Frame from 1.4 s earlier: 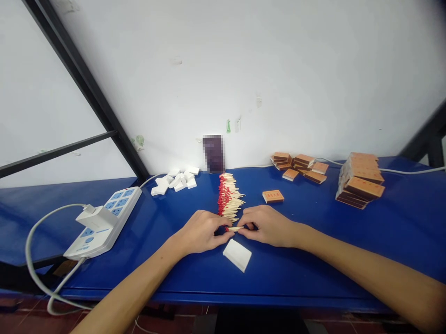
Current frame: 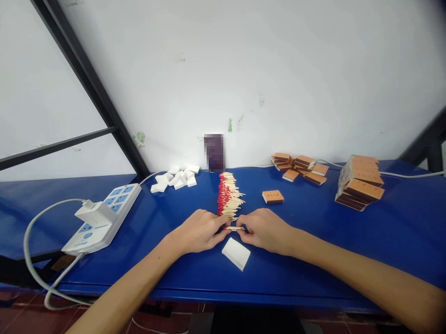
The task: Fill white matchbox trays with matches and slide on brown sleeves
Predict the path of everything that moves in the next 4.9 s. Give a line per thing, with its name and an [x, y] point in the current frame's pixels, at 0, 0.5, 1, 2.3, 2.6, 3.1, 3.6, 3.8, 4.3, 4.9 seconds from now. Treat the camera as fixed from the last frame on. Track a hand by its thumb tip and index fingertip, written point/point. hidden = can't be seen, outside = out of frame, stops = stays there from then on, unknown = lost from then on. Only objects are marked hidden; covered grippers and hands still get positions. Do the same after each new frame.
white matchbox tray: [236, 253] [236, 253] [236, 253] [235, 245] [237, 245] [237, 244] [237, 244] [235, 240] [236, 237] [236, 229]
small bunch of red-tipped matches: [234, 228] [236, 228] [236, 233] [235, 248] [236, 248] [237, 246] [237, 246] [236, 244] [237, 242] [236, 234]
left hand: [229, 230]/[225, 228] [231, 230]/[225, 228] [231, 236]/[226, 236] [228, 248]/[234, 247] [234, 247]/[233, 247] [236, 247]/[230, 246] [234, 252]/[232, 244] [232, 255]/[232, 244] [232, 249]/[233, 241] [232, 238]/[231, 235]
right hand: [241, 230]/[243, 233] [243, 231]/[243, 233] [246, 240]/[248, 243] [240, 246]/[245, 249] [239, 243]/[241, 248] [245, 245]/[243, 248] [243, 240]/[247, 249] [246, 239]/[247, 244] [244, 238]/[247, 243] [247, 233]/[243, 234]

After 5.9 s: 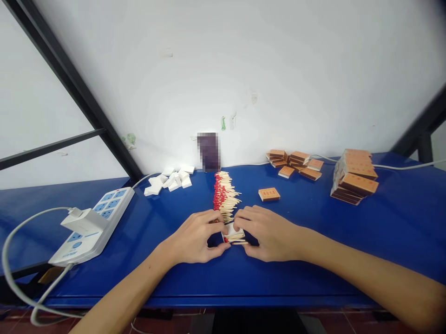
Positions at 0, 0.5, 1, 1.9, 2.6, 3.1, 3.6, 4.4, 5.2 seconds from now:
white matchbox tray: [233, 233] [233, 233] [231, 229] [232, 237] [233, 242] [230, 251] stops
small bunch of red-tipped matches: [234, 238] [231, 239] [232, 236] [233, 241] [233, 246] [230, 255] stops
single red-tipped match: [238, 243] [237, 258] [237, 254] [234, 238] hidden hidden hidden hidden hidden
small bunch of red-tipped matches: hidden hidden hidden hidden hidden hidden hidden [226, 222] [229, 235]
left hand: [229, 245]/[227, 239] [229, 245]/[228, 240] [228, 241]/[230, 237] [228, 249]/[229, 241] [232, 255]/[230, 237] unknown
right hand: [245, 243]/[241, 237] [240, 244]/[242, 246] [250, 253]/[252, 258] [244, 240]/[245, 244] [240, 233]/[239, 239] [244, 251]/[234, 234] [240, 222]/[238, 223] [234, 221]/[234, 224] [241, 232]/[241, 235]

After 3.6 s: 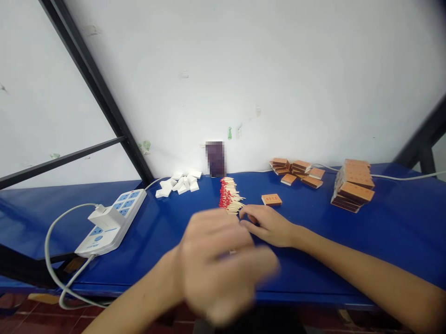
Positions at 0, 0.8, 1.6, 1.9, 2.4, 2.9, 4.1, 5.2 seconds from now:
small bunch of red-tipped matches: hidden [231, 224] [234, 236] [233, 235] [233, 233] stops
right hand: [244, 224]/[243, 224] [239, 224]/[239, 226] [245, 234]/[245, 236] [245, 233]/[245, 236] [243, 231]/[237, 231] [242, 230]/[233, 230] [243, 232]/[236, 234] [241, 237]/[245, 238]

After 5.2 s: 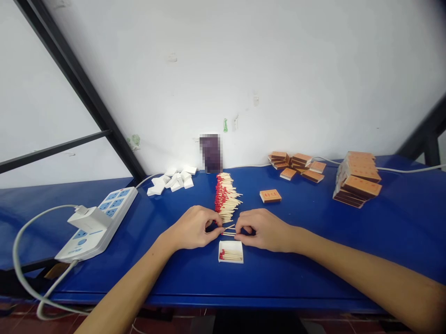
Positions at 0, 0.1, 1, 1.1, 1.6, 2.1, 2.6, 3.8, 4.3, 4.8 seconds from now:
left hand: [221, 230]/[220, 233] [221, 230]/[220, 232] [219, 230]/[222, 233] [217, 226]/[220, 229] [217, 225]/[219, 227] [215, 223]/[218, 224] [217, 223]/[220, 226] [216, 228]/[218, 231] stops
right hand: [237, 237]/[242, 238] [237, 237]/[241, 237] [236, 230]/[240, 236] [236, 229]/[239, 236] [239, 225]/[231, 229] [238, 225]/[230, 229] [235, 226]/[230, 230] [236, 232]/[233, 232] [237, 236]/[235, 237] [238, 233]/[238, 239]

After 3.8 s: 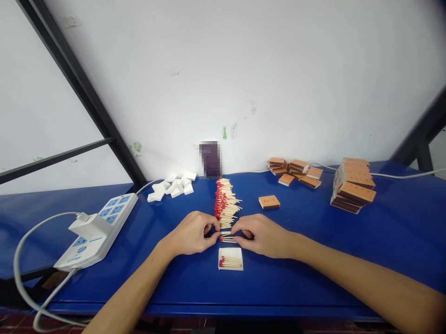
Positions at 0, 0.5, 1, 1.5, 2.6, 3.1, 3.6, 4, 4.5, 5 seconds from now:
right hand: [236, 238]/[233, 239] [236, 243]/[235, 243] [237, 240]/[238, 246] [235, 241]/[233, 244] [236, 241]/[231, 244] [235, 243]/[229, 239] [235, 242]/[229, 239] [234, 241]/[226, 237] [233, 240]/[223, 233] [234, 238]/[225, 231]

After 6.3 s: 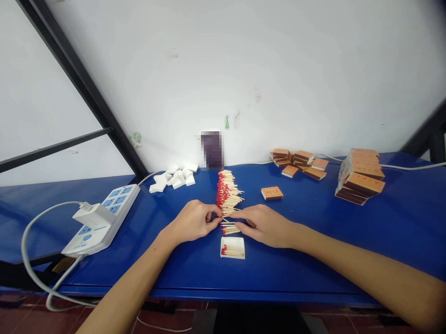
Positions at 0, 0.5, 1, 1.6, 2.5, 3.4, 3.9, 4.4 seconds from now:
left hand: [218, 220]/[220, 220] [219, 220]/[221, 220] [219, 219]/[220, 220] [215, 222]/[220, 223] [215, 227]/[224, 228] [225, 228]/[227, 230] [230, 232]/[228, 230] [232, 233]/[230, 229]
right hand: [237, 225]/[225, 221] [237, 224]/[226, 220] [237, 224]/[230, 223] [238, 225]/[228, 221] [242, 225]/[230, 223] [238, 228]/[234, 225] [236, 234]/[234, 232] [237, 230]/[234, 232]

